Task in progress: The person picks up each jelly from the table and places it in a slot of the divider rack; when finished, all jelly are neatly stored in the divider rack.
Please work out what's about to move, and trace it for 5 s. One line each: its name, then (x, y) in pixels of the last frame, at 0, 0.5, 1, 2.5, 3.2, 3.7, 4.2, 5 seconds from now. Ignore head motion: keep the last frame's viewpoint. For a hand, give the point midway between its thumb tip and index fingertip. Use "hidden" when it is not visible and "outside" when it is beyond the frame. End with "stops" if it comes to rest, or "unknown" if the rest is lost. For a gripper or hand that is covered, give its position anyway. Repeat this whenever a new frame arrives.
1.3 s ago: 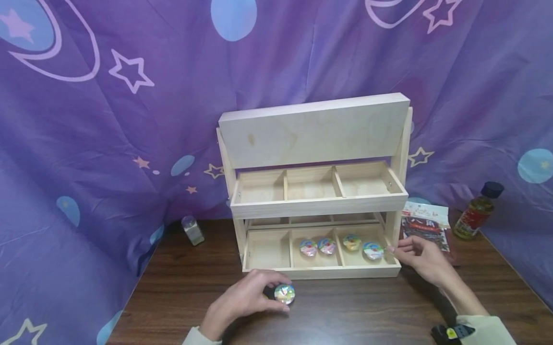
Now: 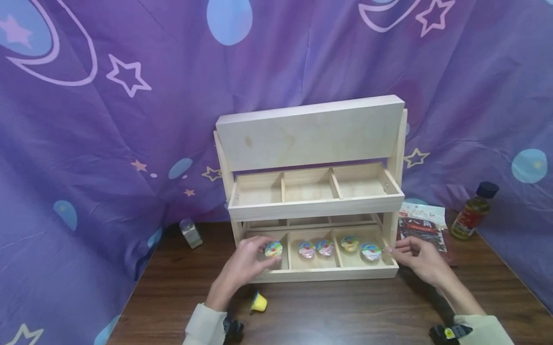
yellow jelly cup: (259, 303) (259, 303) (259, 303) (259, 303) (260, 303) (261, 293) (261, 279) (256, 252)
left hand: (286, 248) (289, 250) (289, 252) (273, 278) (269, 297) (271, 290) (274, 276) (267, 253)

